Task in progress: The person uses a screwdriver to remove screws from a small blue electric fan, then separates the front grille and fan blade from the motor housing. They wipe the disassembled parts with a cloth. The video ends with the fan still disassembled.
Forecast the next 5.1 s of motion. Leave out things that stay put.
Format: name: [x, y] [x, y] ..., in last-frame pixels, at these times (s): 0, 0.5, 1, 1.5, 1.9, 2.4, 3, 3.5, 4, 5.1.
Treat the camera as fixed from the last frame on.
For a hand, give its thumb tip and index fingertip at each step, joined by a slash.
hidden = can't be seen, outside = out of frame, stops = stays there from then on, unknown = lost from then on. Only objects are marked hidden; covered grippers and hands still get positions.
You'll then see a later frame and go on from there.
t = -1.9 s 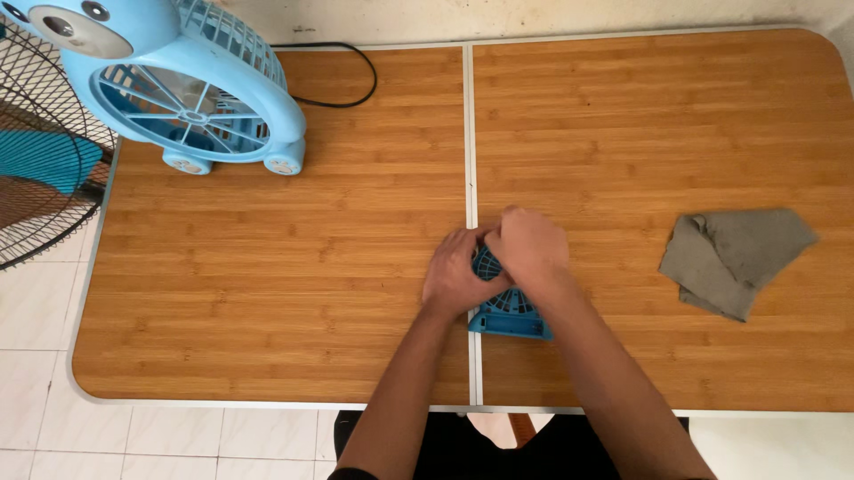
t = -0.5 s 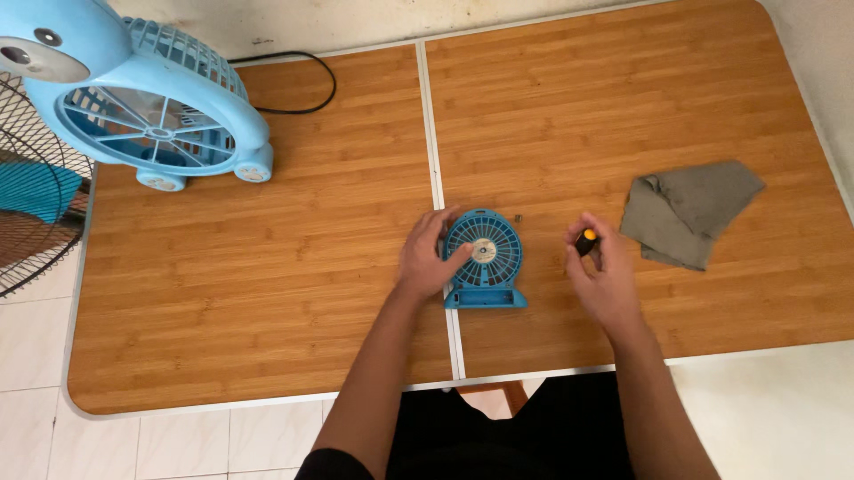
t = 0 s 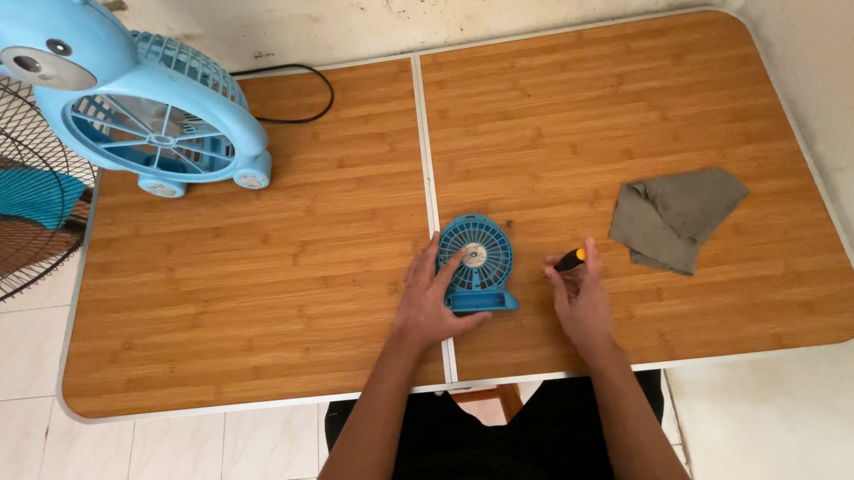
black and yellow screwdriver: [568, 261] [531, 265] [525, 265] [512, 269] [502, 265] [499, 271] [500, 266] stops
right hand: [550, 274]/[588, 236] [514, 282]/[553, 240] [509, 280]/[539, 239] [495, 281]/[505, 250] [486, 275]/[498, 238] [492, 286]/[488, 255] [495, 278]/[488, 244] [495, 282]/[490, 255] [491, 277]/[499, 251] [495, 276]/[494, 238]

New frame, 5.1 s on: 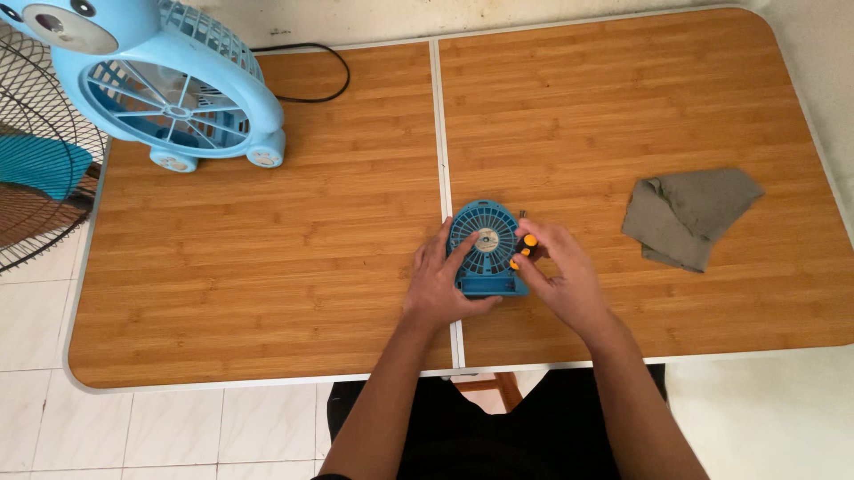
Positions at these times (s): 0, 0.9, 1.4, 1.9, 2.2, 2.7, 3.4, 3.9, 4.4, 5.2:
black and yellow screwdriver: [523, 251] [522, 254] [525, 260] [521, 257] [515, 258] [522, 261] [518, 259] [517, 259] [519, 258] [523, 272]
right hand: [516, 264]/[518, 225] [512, 267]/[512, 237] [514, 272]/[510, 245] [510, 269]/[505, 236] [508, 273]/[505, 245] [510, 273]/[505, 244] [513, 278]/[510, 244] [507, 272]/[509, 243] [508, 271]/[504, 242] [515, 286]/[511, 267]

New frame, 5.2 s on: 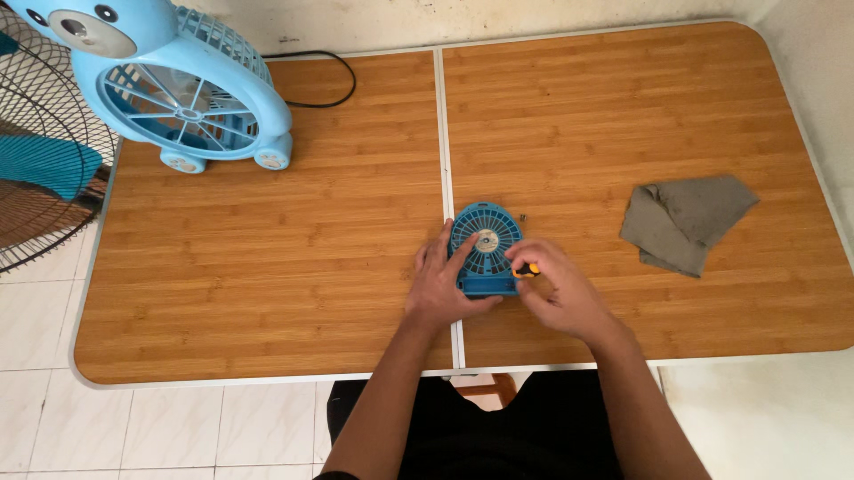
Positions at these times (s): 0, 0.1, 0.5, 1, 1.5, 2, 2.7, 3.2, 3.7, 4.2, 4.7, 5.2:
black and yellow screwdriver: [526, 271] [526, 267] [523, 260] [527, 253] [548, 274] [517, 270] [513, 270] [550, 247] [541, 241] [549, 244] [564, 258] [566, 266]
left hand: [495, 305]/[479, 233] [494, 305]/[477, 234] [495, 303]/[478, 234] [497, 303]/[480, 234] [495, 294]/[475, 231] [493, 286]/[470, 236] [493, 288]/[469, 236] [493, 288]/[464, 231] [495, 294]/[467, 230] [497, 292]/[467, 226] [488, 294]/[468, 228] [488, 302]/[467, 229]
right hand: [518, 285]/[514, 265] [512, 274]/[515, 255] [524, 275]/[514, 243] [516, 266]/[514, 236] [526, 273]/[531, 267] [501, 269]/[512, 268] [498, 269]/[510, 265] [541, 243]/[550, 242] [531, 231]/[537, 226] [543, 237]/[546, 225] [548, 260]/[561, 237] [547, 273]/[575, 240]

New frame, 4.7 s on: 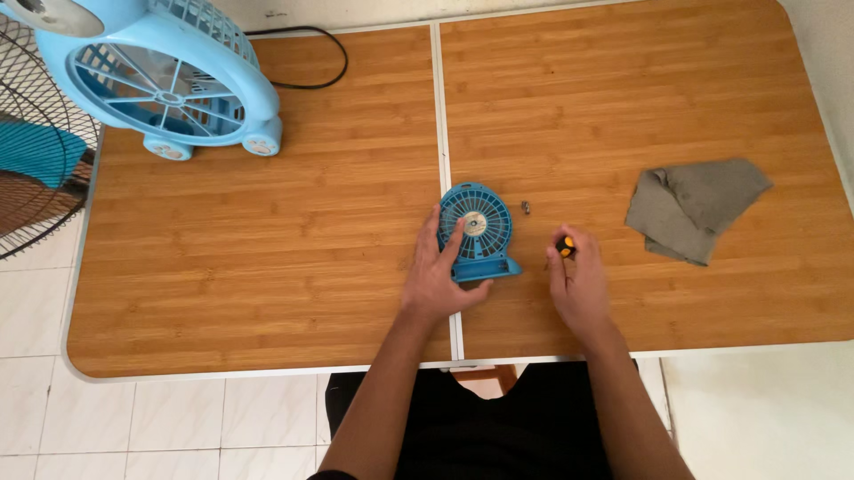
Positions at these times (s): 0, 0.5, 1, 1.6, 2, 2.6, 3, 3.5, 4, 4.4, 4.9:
small blue fan housing with blade: [476, 232] [480, 232] [461, 250] [468, 267] [475, 271] stops
black and yellow screwdriver: [564, 248] [566, 257] [532, 256] [550, 234] [546, 224] [516, 220] [515, 220] [493, 221] stops
left hand: [486, 284]/[464, 216] [485, 293]/[464, 217] [457, 304]/[448, 255] [491, 314]/[454, 236] [499, 323]/[449, 245] [476, 293]/[443, 230] [477, 292]/[449, 231] stops
right hand: [548, 250]/[562, 227] [546, 263]/[577, 230] [523, 269]/[544, 226] [540, 246]/[551, 226] [533, 230]/[545, 218] [501, 231]/[515, 208] [499, 230]/[513, 210] [477, 230]/[494, 198] [476, 230]/[477, 203] [481, 226]/[482, 203] [477, 230]/[475, 206]

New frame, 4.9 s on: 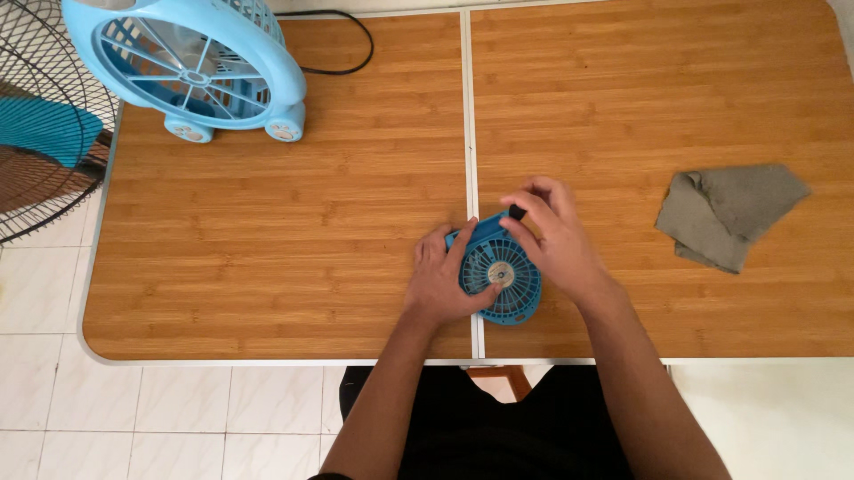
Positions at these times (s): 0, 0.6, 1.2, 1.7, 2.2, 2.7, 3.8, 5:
black and yellow screwdriver: [516, 213] [519, 216] [511, 219] [526, 213] [522, 215] [518, 222] [562, 213] [518, 230]
right hand: [504, 224]/[504, 199] [505, 226]/[502, 201] [508, 229]/[500, 195] [520, 223]/[519, 189] [517, 229]/[517, 190] [518, 236]/[503, 205] [569, 214]/[556, 184] [501, 236]/[520, 238]

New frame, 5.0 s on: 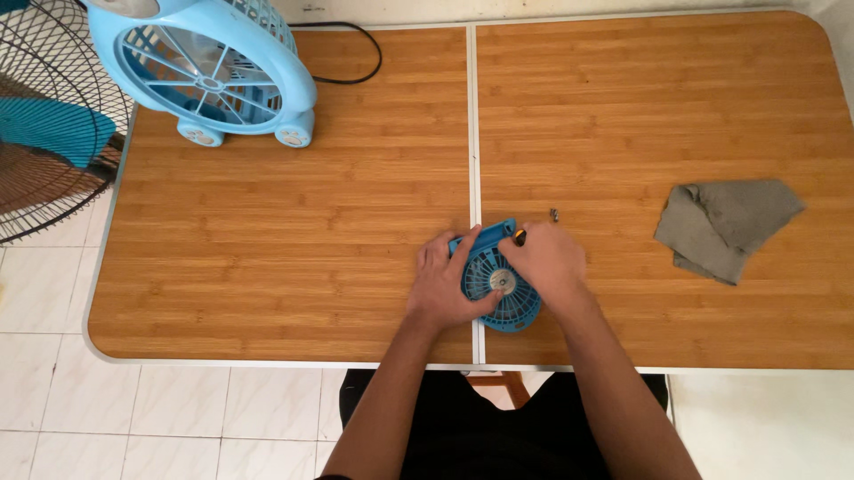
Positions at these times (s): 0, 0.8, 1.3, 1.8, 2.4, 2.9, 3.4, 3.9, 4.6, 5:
small blue fan housing with blade: [499, 276] [500, 276] [499, 277] [500, 271] [501, 264] [491, 271] [487, 259] [479, 253] [522, 234] [544, 243]
black and yellow screwdriver: [519, 237] [573, 236] [574, 241] [571, 247] [604, 259] stops
left hand: [498, 297]/[478, 227] [499, 296]/[476, 228] [497, 297]/[474, 231] [497, 293]/[468, 229] [486, 276]/[458, 226] [473, 324]/[430, 253] [460, 307]/[445, 272] [460, 305]/[453, 271] [461, 303]/[456, 274] [448, 296]/[441, 268]
right hand: [502, 242]/[521, 246] [557, 228]/[571, 227] [560, 230]/[568, 229] [563, 255]/[571, 233] [531, 278]/[554, 244] [504, 317]/[508, 242] [520, 281]/[502, 239] [452, 311]/[496, 234] [535, 260]/[534, 225] [610, 250]/[540, 238]

